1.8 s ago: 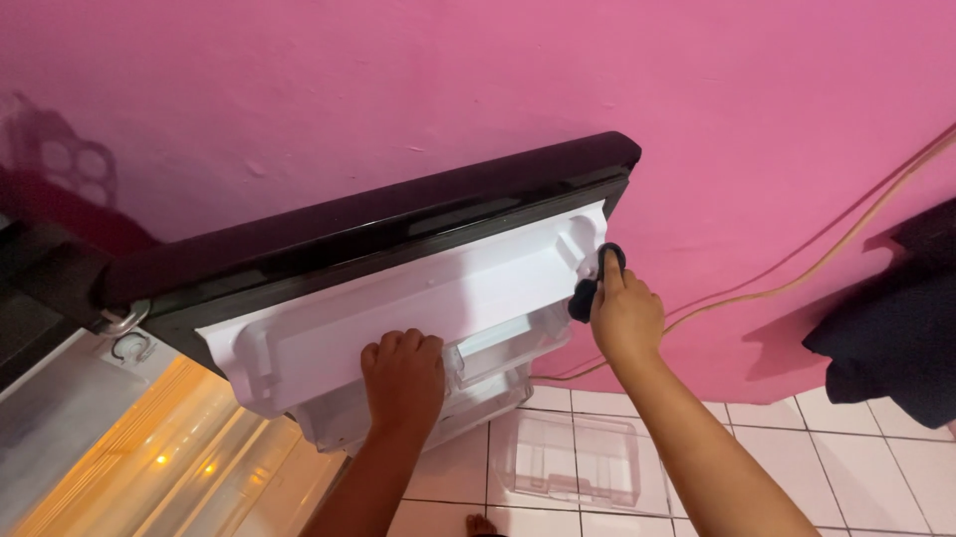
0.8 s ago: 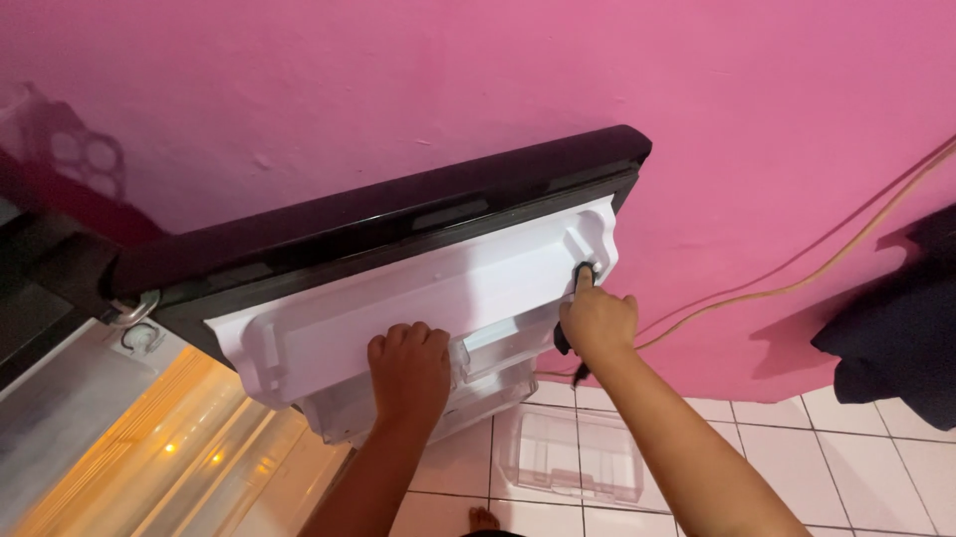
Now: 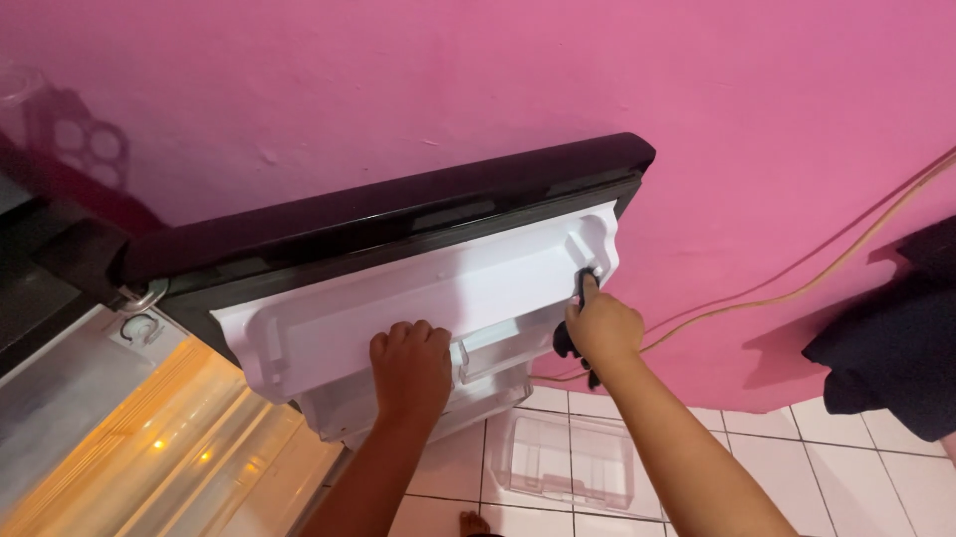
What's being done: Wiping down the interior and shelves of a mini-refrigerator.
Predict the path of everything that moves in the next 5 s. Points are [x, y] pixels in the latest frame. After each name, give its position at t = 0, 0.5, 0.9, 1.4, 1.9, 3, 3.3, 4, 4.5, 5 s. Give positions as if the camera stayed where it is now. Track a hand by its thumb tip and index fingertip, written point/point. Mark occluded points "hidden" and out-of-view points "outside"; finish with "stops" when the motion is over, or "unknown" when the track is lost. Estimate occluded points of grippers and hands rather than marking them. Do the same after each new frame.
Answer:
black cleaning cloth: [569, 328] [577, 339] [573, 351] [468, 372] [566, 332] [314, 433] [340, 429] [466, 410] [500, 413] [561, 387]
left hand: [442, 349]/[442, 340] [443, 349]/[441, 341] [440, 348]/[442, 340] [438, 349]/[439, 335] [429, 351]/[408, 322] [277, 402]/[271, 391] [278, 403]/[270, 391] [390, 402]/[379, 415] [485, 422]/[477, 400] [479, 395]/[473, 370]
right hand: [574, 306]/[590, 276] [580, 303]/[589, 269] [579, 328]/[587, 307] [481, 350]/[483, 316] [565, 316]/[566, 273] [298, 426]/[296, 378] [348, 438]/[323, 399] [480, 381]/[472, 368] [525, 402]/[512, 360] [573, 332]/[559, 344]

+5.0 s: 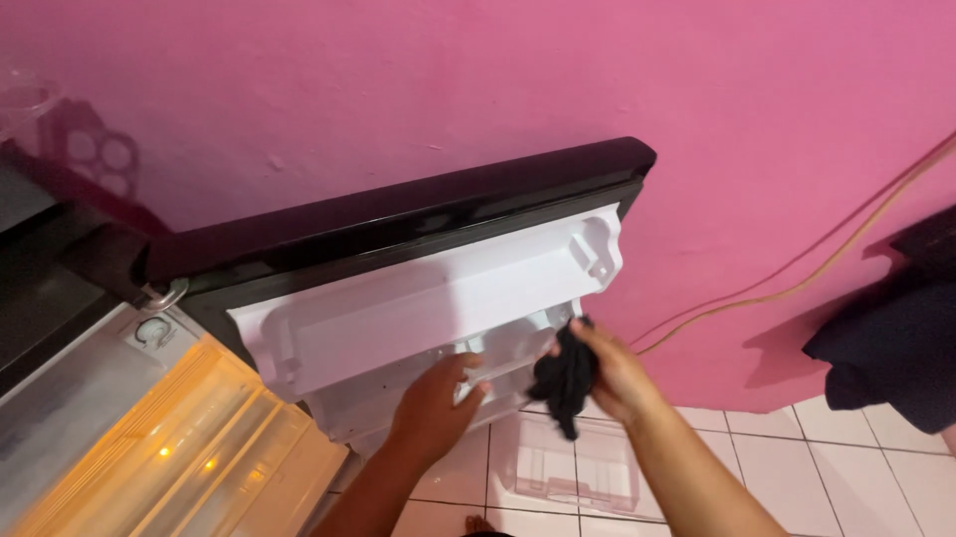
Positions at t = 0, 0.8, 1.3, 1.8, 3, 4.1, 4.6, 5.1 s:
black cleaning cloth: [565, 377] [554, 267] [414, 308] [355, 334] [396, 316] [314, 334] [318, 372] [334, 342]
left hand: [487, 386]/[480, 362] [288, 369]/[278, 360] stops
right hand: [576, 324]/[562, 336] [549, 268]/[557, 271] [410, 348]/[419, 337] [378, 367]/[370, 341] [407, 356]/[410, 334] [331, 357]/[322, 339] [340, 388]/[335, 384] [352, 350]/[335, 334]

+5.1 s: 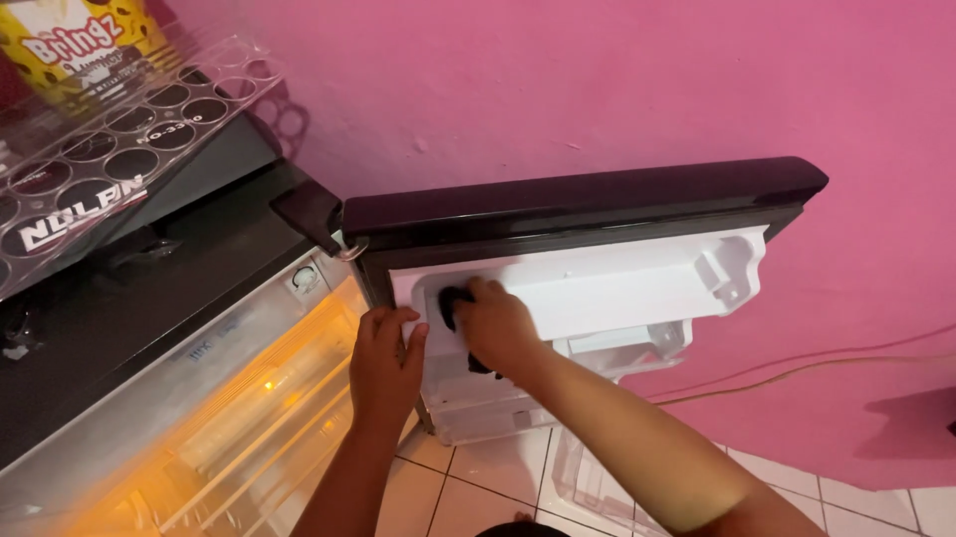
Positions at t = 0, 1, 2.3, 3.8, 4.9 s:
black cleaning cloth: [456, 310] [545, 318] [498, 391] [461, 381] [433, 365]
left hand: [425, 328]/[414, 319] [426, 327]/[415, 318] [419, 326]/[418, 315] [409, 332]/[404, 327] [374, 324]/[367, 315]
right hand: [470, 321]/[457, 303] [553, 352]/[554, 332] [517, 387]/[506, 382] [431, 327]/[434, 303] [459, 393]/[434, 365]

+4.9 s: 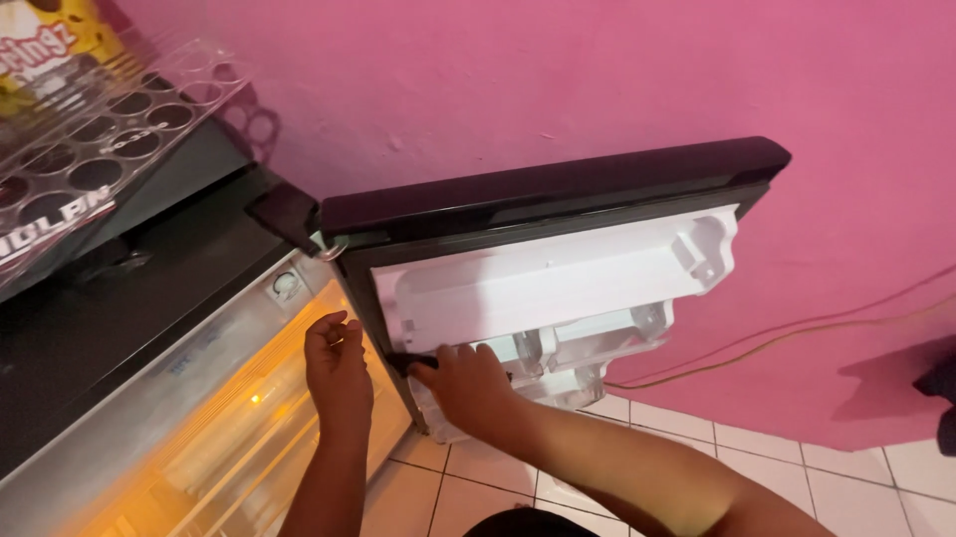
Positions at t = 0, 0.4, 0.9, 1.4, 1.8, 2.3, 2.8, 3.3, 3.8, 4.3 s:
black cleaning cloth: [417, 362] [482, 418] [430, 425] [437, 358] [504, 383] [598, 371] [574, 332] [584, 362] [675, 297] [652, 340]
left hand: [354, 325]/[347, 317] [371, 323]/[364, 316] [371, 324]/[365, 314] [372, 322]/[366, 314] [380, 317]/[374, 309] [390, 318]/[382, 309] [450, 327]/[443, 319] [479, 342]/[475, 333] [484, 343]/[480, 335] [493, 350]/[489, 341]
right hand: [444, 390]/[418, 363] [477, 406]/[466, 386] [436, 397]/[421, 379] [470, 381]/[438, 351] [521, 373]/[504, 342] [614, 352]/[621, 326] [566, 358]/[596, 320] [604, 346]/[606, 330] [665, 328]/[677, 296] [679, 309]/[680, 284]

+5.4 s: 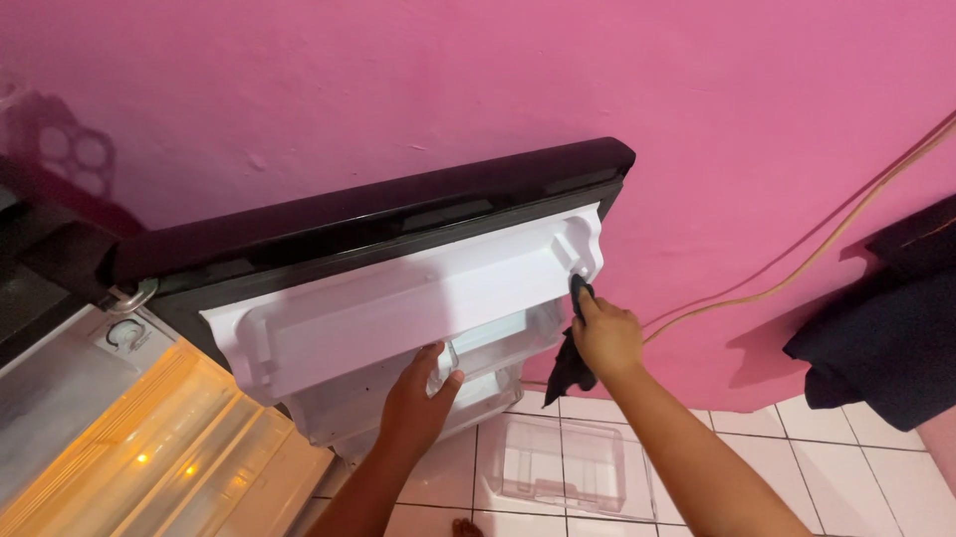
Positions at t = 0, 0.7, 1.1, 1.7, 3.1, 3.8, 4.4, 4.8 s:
black cleaning cloth: [571, 358] [571, 359] [593, 331] [593, 234] [584, 299] [567, 323] [497, 389] [534, 401]
left hand: [460, 374]/[440, 342] [461, 374]/[441, 343] [459, 375]/[441, 346] [460, 370]/[446, 351] [428, 346]/[439, 365] [426, 344]/[435, 358] [421, 364]/[424, 361] [423, 388]/[423, 386]
right hand: [578, 319]/[582, 291] [595, 338]/[602, 309] [659, 286]/[642, 289] [595, 234]/[610, 228] [586, 298]/[602, 297] [572, 303]/[585, 303] [523, 340]/[523, 333] [549, 362]/[546, 364]

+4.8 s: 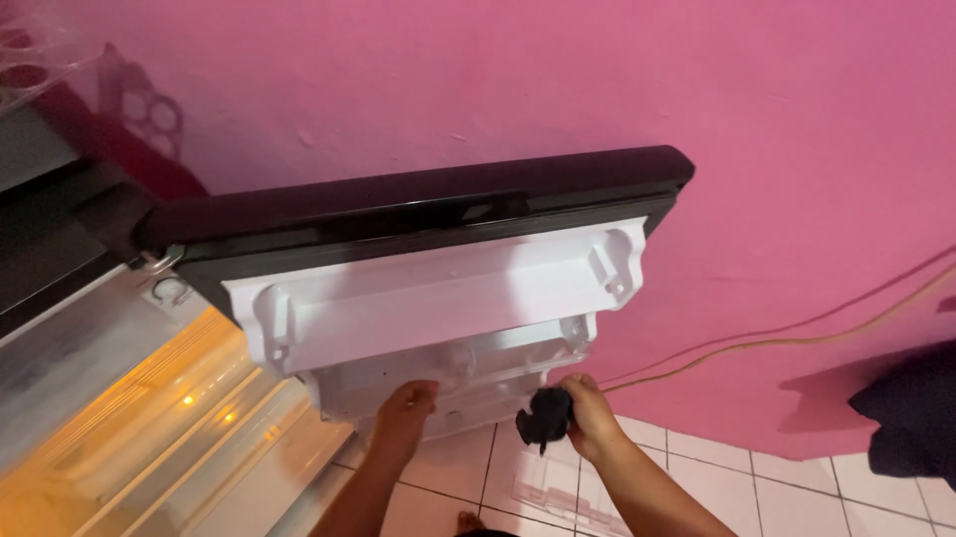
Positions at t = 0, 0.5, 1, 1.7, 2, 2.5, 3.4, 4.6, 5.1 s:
black cleaning cloth: [544, 418] [547, 410] [540, 402] [546, 406] [548, 401] [556, 432] [483, 475] outside outside
small clear plastic door bin: [526, 359] [515, 377] [527, 365] [537, 366] [538, 367] [548, 369] [403, 456] outside outside
left hand: [432, 388]/[434, 385] [462, 373]/[465, 381] [484, 369]/[470, 376] [483, 371]/[470, 379] [481, 369]/[472, 371] [478, 396]/[463, 393] [341, 461]/[345, 419] outside unknown
right hand: [565, 379]/[561, 381] [560, 344]/[544, 374] [545, 342]/[532, 363] [550, 348]/[537, 377] [551, 344]/[535, 369] [561, 373]/[541, 381] [481, 413]/[468, 371] [202, 461]/[213, 430] [152, 460]/[174, 424]

